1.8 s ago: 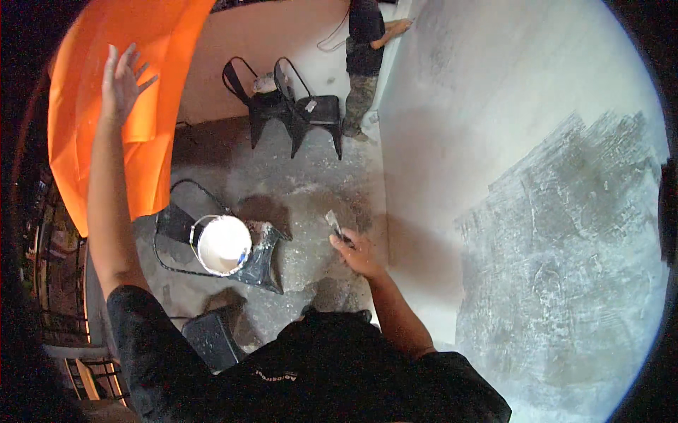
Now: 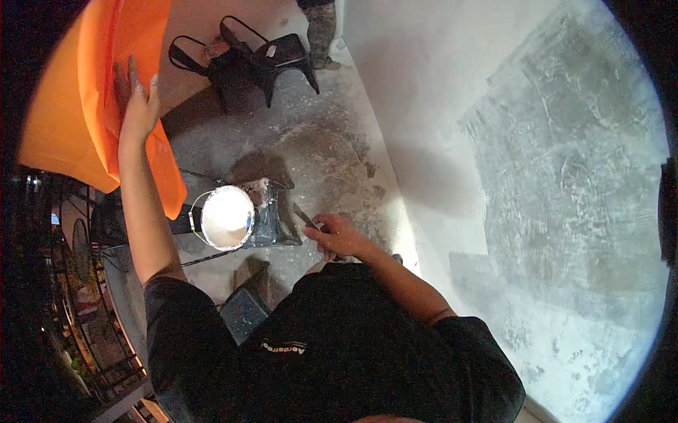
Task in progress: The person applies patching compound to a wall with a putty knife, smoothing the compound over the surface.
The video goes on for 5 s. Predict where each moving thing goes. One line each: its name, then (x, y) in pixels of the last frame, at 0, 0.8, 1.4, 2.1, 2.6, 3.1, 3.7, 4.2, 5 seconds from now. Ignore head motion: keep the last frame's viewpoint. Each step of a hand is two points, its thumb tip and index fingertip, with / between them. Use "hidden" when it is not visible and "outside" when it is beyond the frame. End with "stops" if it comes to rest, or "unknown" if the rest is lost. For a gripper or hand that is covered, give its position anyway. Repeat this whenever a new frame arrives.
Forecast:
metal putty knife: (308, 221) (335, 247) (394, 163) (529, 163) (560, 227) (581, 300) (557, 322) (535, 305) (405, 283)
orange tarp: (95, 100) (125, 107) (121, 58) (200, 43) stops
left hand: (160, 75)/(135, 56) (233, 60)/(216, 53) (238, 25)/(182, 36) (493, 153)/(499, 139) (530, 226)/(549, 210) (560, 322)/(586, 301) (596, 254)/(624, 230) (607, 198)/(617, 155) (393, 283)/(390, 284)
right hand: (309, 226)/(316, 229) (337, 257)/(342, 255) (402, 179)/(397, 175) (515, 167)/(535, 170) (549, 220)/(571, 226) (568, 297)/(590, 305) (545, 324)/(567, 324) (523, 308)/(543, 304) (399, 294)/(413, 281)

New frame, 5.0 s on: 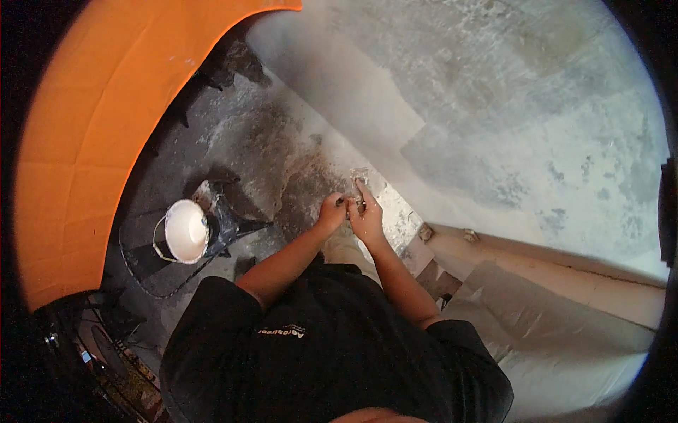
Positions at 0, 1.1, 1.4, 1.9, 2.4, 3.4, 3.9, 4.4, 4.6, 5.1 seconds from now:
metal putty knife: (357, 190) (321, 170) (304, 145) (248, 81) (248, 69) (296, 80) (261, 169) (254, 165) (259, 162) (251, 138)
left hand: (350, 198)/(349, 202) (315, 174)/(314, 173) (298, 143)/(298, 146) (249, 83)/(253, 83) (249, 70)/(253, 73) (297, 90)/(306, 88) (266, 172)/(280, 168) (260, 174)/(271, 165) (266, 169)/(277, 162) (262, 131)/(271, 140)
right hand: (353, 202)/(360, 182) (324, 184)/(320, 184) (315, 156)/(316, 163) (260, 94)/(262, 102) (252, 74)/(255, 84) (309, 90)/(306, 94) (279, 175)/(281, 178) (268, 181)/(275, 181) (270, 173)/(279, 177) (262, 138)/(268, 144)

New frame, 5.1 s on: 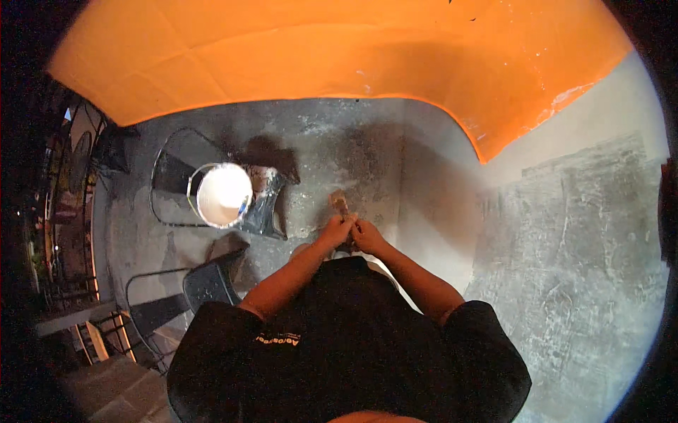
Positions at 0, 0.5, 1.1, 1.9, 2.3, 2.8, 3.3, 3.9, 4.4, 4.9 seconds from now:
metal putty knife: (342, 209) (416, 178) (586, 218) (602, 182) (598, 175) (599, 170) (595, 170) (600, 164) (604, 162) (611, 161)
left hand: (355, 216)/(353, 224) (506, 158)/(502, 154) (618, 143)/(633, 118) (618, 126)/(631, 119) (617, 124)/(629, 117) (618, 125)/(628, 124) (616, 129)/(628, 129) stops
right hand: (350, 223)/(348, 228) (413, 175)/(411, 180) (571, 203)/(599, 232) (588, 178)/(610, 181) (586, 172)/(606, 174) (585, 166)/(608, 166) (581, 166)/(602, 166) (583, 159)/(609, 157) (588, 158)/(612, 157) (596, 156)/(620, 156)

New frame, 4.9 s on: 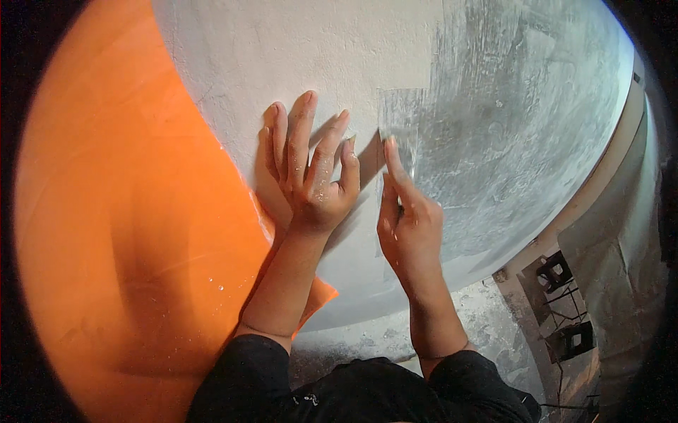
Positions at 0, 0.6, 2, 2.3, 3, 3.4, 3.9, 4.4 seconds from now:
metal putty knife: (398, 161) (397, 162) (402, 127) (403, 124) (399, 133) (401, 136) (406, 125) (405, 124)
left hand: (342, 142)/(340, 118) (339, 145)/(339, 124) (347, 143)/(344, 122) (347, 144)/(345, 123) (350, 144)/(349, 120) (352, 146)/(357, 120) (355, 146)/(358, 119) (359, 149)/(360, 118)
right hand: (386, 186)/(391, 140) (390, 183)/(393, 137) (396, 155)/(394, 107) (396, 154)/(393, 106) (398, 156)/(392, 112) (397, 157)/(390, 115) (398, 148)/(394, 108) (400, 140)/(394, 102)

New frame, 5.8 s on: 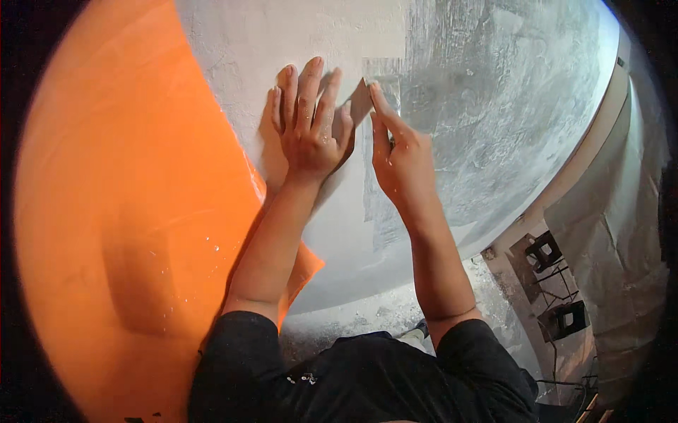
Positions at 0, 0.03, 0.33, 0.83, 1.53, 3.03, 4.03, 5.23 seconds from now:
metal putty knife: (385, 107) (390, 111) (472, 175) (491, 192) (469, 197) (396, 202) (376, 231) (374, 222)
left hand: (344, 109)/(339, 75) (348, 109)/(338, 73) (393, 114)/(352, 57) (390, 104)/(358, 66) (433, 139)/(434, 87) (388, 206)/(401, 213) (368, 232)/(379, 238) unknown
right hand: (384, 119)/(382, 86) (389, 124)/(392, 88) (460, 188)/(487, 162) (490, 203)/(479, 216) (474, 204)/(469, 217) (397, 195)/(392, 207) (375, 228)/(368, 236) (372, 220)/(367, 229)

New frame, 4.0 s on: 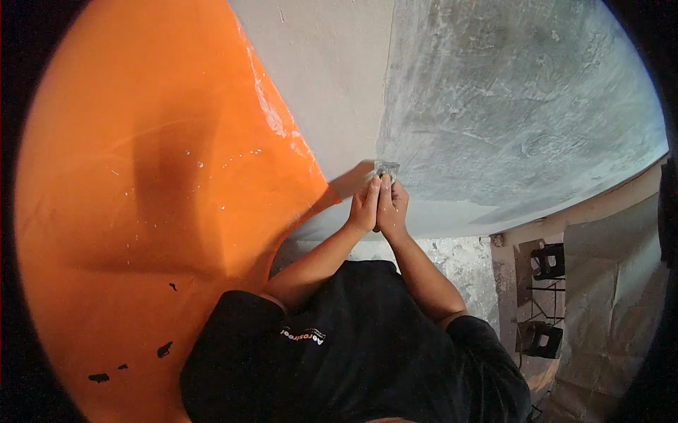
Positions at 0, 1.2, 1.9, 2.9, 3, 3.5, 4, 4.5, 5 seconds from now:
metal putty knife: (385, 182) (385, 171) (388, 159) (396, 118) (398, 116) (414, 125) (437, 226) (416, 200) (409, 208)
right hand: (384, 179)/(374, 185) (383, 168)/(375, 177) (386, 157)/(377, 168) (396, 118)/(379, 130) (397, 114)/(380, 129) (413, 131)/(405, 151) (434, 237)/(436, 234) (412, 195)/(408, 202) (411, 203)/(401, 204)

